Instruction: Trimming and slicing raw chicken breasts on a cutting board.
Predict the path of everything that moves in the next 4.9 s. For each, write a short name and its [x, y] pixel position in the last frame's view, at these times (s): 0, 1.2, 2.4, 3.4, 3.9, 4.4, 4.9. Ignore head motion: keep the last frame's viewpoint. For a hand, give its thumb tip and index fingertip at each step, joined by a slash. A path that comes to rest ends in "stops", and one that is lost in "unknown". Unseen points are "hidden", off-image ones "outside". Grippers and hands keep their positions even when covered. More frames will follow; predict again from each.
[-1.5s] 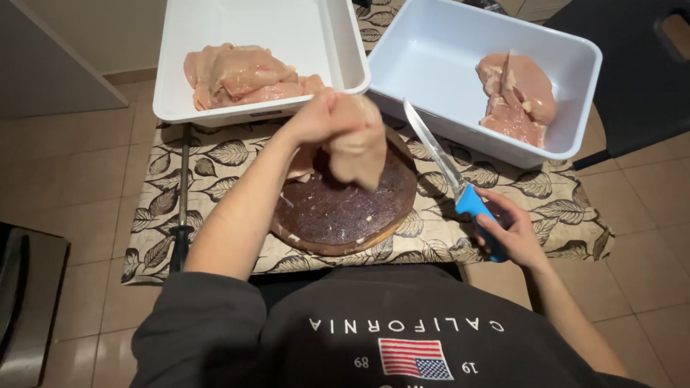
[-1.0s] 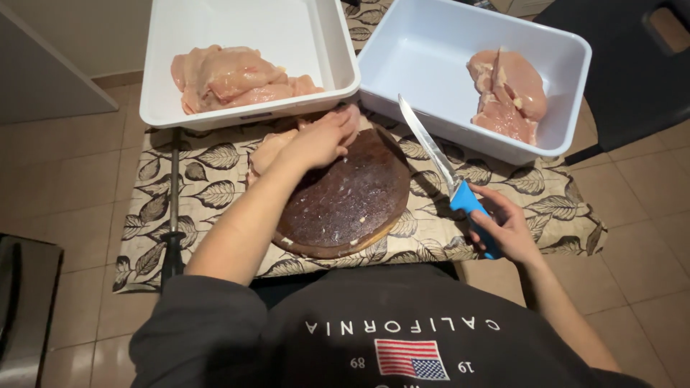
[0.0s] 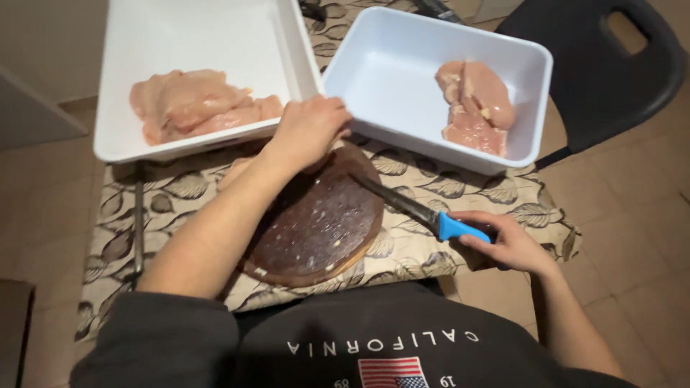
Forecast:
blue-handled knife: [433, 221] [469, 252] [450, 216] [433, 226] [429, 228] [415, 228] [401, 220]
large raw chicken breast: [487, 94] [343, 18] [343, 189] [353, 193] [332, 199] [328, 202] [324, 203]
left hand: [340, 133]/[341, 124] [321, 8]/[340, 0] [346, 220]/[325, 173] [365, 170]/[355, 168] [354, 171]/[355, 182] [345, 160]/[341, 171] [338, 155]/[336, 165]
right hand: [462, 241]/[450, 216] [509, 274]/[487, 247] [477, 241]/[464, 213] [452, 247]/[446, 221] [451, 249]/[445, 223] [441, 249]/[433, 225] [428, 237]/[416, 214]

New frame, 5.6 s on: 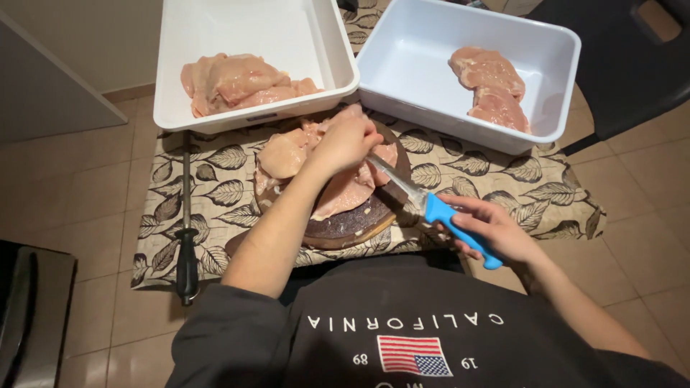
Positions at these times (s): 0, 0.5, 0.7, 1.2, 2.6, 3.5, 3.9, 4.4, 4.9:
blue-handled knife: [424, 203] [381, 196] [403, 191] [451, 187] [454, 194] [452, 208] [454, 209] [447, 222] [417, 234]
large raw chicken breast: [354, 184] [358, 193] [357, 185] [357, 185] [361, 177] [369, 182] [368, 183] [367, 186] [363, 189]
left hand: [381, 137]/[374, 146] [407, 145]/[399, 154] [368, 116]/[365, 119] [320, 126]/[314, 131] [397, 208]/[395, 198] [365, 211]/[376, 184] [364, 219]/[373, 197] [358, 221]/[363, 205] [354, 222]/[353, 211]
right hand: [457, 218]/[441, 197] [412, 210]/[398, 190] [431, 209]/[422, 186] [473, 209]/[467, 182] [479, 218]/[472, 190] [483, 231]/[471, 205] [483, 230]/[472, 203] [477, 242]/[465, 215] [443, 260]/[434, 232]

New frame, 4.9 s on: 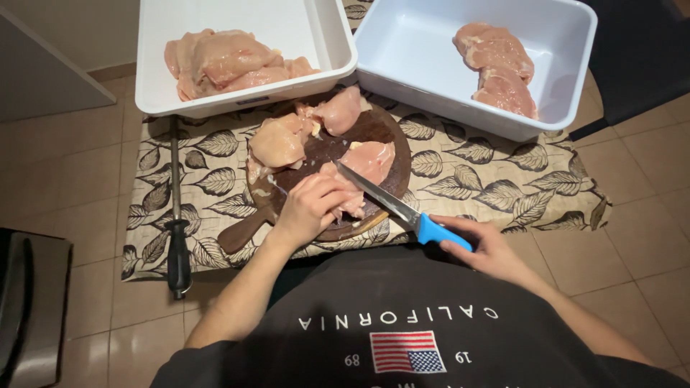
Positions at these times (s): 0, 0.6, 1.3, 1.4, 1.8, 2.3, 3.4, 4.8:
blue-handled knife: [415, 221] [414, 212] [423, 215] [435, 216] [491, 211] [458, 208] [417, 214] [385, 223]
left hand: [349, 208]/[348, 197] [349, 178]/[347, 164] [362, 184]/[382, 165] [364, 189]/[377, 157] [351, 191]/[363, 170] [360, 194]/[362, 185] [372, 176]/[390, 157] [370, 173]/[390, 156]
right hand: [442, 248]/[433, 219] [443, 228]/[428, 206] [458, 232]/[443, 210] [468, 231]/[452, 209] [526, 238]/[510, 206] [488, 236]/[475, 205] [451, 229]/[437, 209] [411, 242]/[401, 220]

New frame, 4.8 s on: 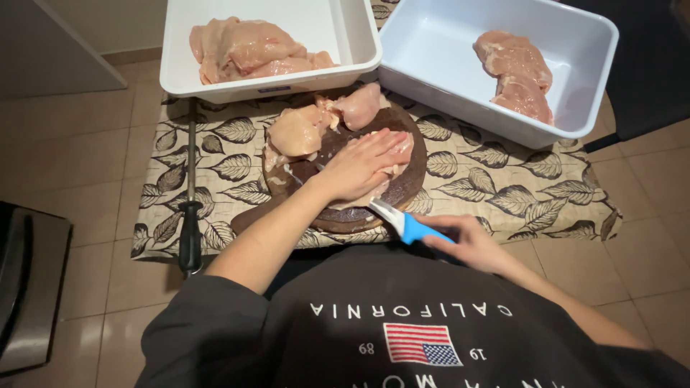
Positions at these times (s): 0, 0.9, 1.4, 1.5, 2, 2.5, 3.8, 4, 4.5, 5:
blue-handled knife: [399, 223] [380, 234] [503, 210] [501, 198] [454, 169] [457, 167] [457, 166] [456, 166] [450, 173] [463, 183]
ragged thin chicken slice: hidden hidden hidden hidden hidden [365, 110] [257, 51] stops
left hand: [386, 174]/[407, 158] [388, 171]/[405, 155] [370, 158]/[354, 171] [369, 182]/[359, 157] [368, 172]/[367, 156] [363, 98]/[374, 101] [266, 28]/[263, 44] [285, 46]/[283, 28] [377, 140]/[389, 125] [392, 173]/[400, 136]
right hand: [423, 244]/[414, 222] [409, 255]/[398, 233] [537, 240]/[523, 210] [530, 228]/[524, 200] [477, 192]/[472, 167] [479, 189]/[475, 163] [479, 192]/[471, 163] [477, 193]/[470, 163] [474, 196]/[467, 172] [491, 203]/[483, 184]

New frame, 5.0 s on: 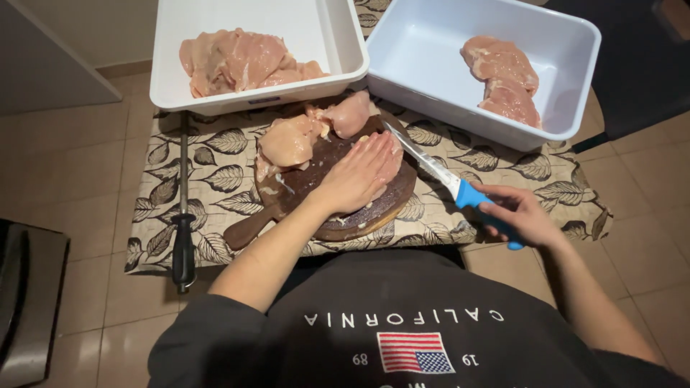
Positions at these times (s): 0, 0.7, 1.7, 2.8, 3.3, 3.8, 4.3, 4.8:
blue-handled knife: [456, 188] [465, 193] [411, 189] [432, 220] [386, 207] [398, 221] [391, 217] [413, 231]
left hand: [384, 179]/[391, 143] [383, 180]/[393, 145] [389, 185]/[404, 153] [388, 179]/[405, 157] [386, 177]/[402, 151] [387, 180]/[403, 153] [384, 199]/[400, 174] [381, 195]/[399, 170]
right hand: [485, 207]/[476, 188] [494, 209]/[477, 189] [440, 207]/[431, 187] [463, 242]/[452, 219] [413, 227]/[405, 205] [424, 242]/[417, 220] [418, 238]/[411, 219] [443, 251]/[433, 229]

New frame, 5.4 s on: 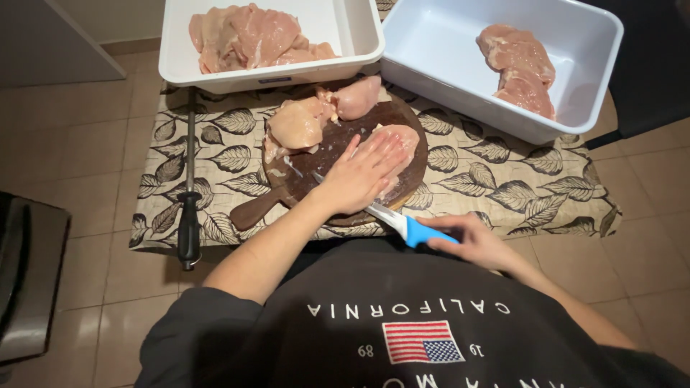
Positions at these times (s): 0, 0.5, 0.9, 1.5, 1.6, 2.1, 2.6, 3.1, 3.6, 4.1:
blue-handled knife: [402, 225] [377, 218] [394, 232] [475, 213] [493, 193] [475, 166] [481, 162] [477, 161] [474, 162] [461, 180]
narrow thin chicken slice: hidden hidden hidden hidden hidden hidden [333, 116] outside [253, 14] [259, 16]
left hand: [386, 182]/[405, 154] [390, 182]/[408, 154] [391, 189]/[413, 160] [358, 111]/[356, 120] [361, 140]/[364, 149] [388, 135]/[383, 125] [330, 83]/[335, 93] outside [240, 44]/[209, 11] [394, 171]/[410, 141]
right hand: [431, 246]/[420, 224] [400, 238]/[392, 216] [420, 251]/[408, 228] [508, 243]/[496, 211] [518, 226]/[513, 196] [496, 189]/[495, 163] [499, 184]/[498, 156] [495, 189]/[491, 160] [493, 189]/[488, 161] [488, 202]/[482, 180]

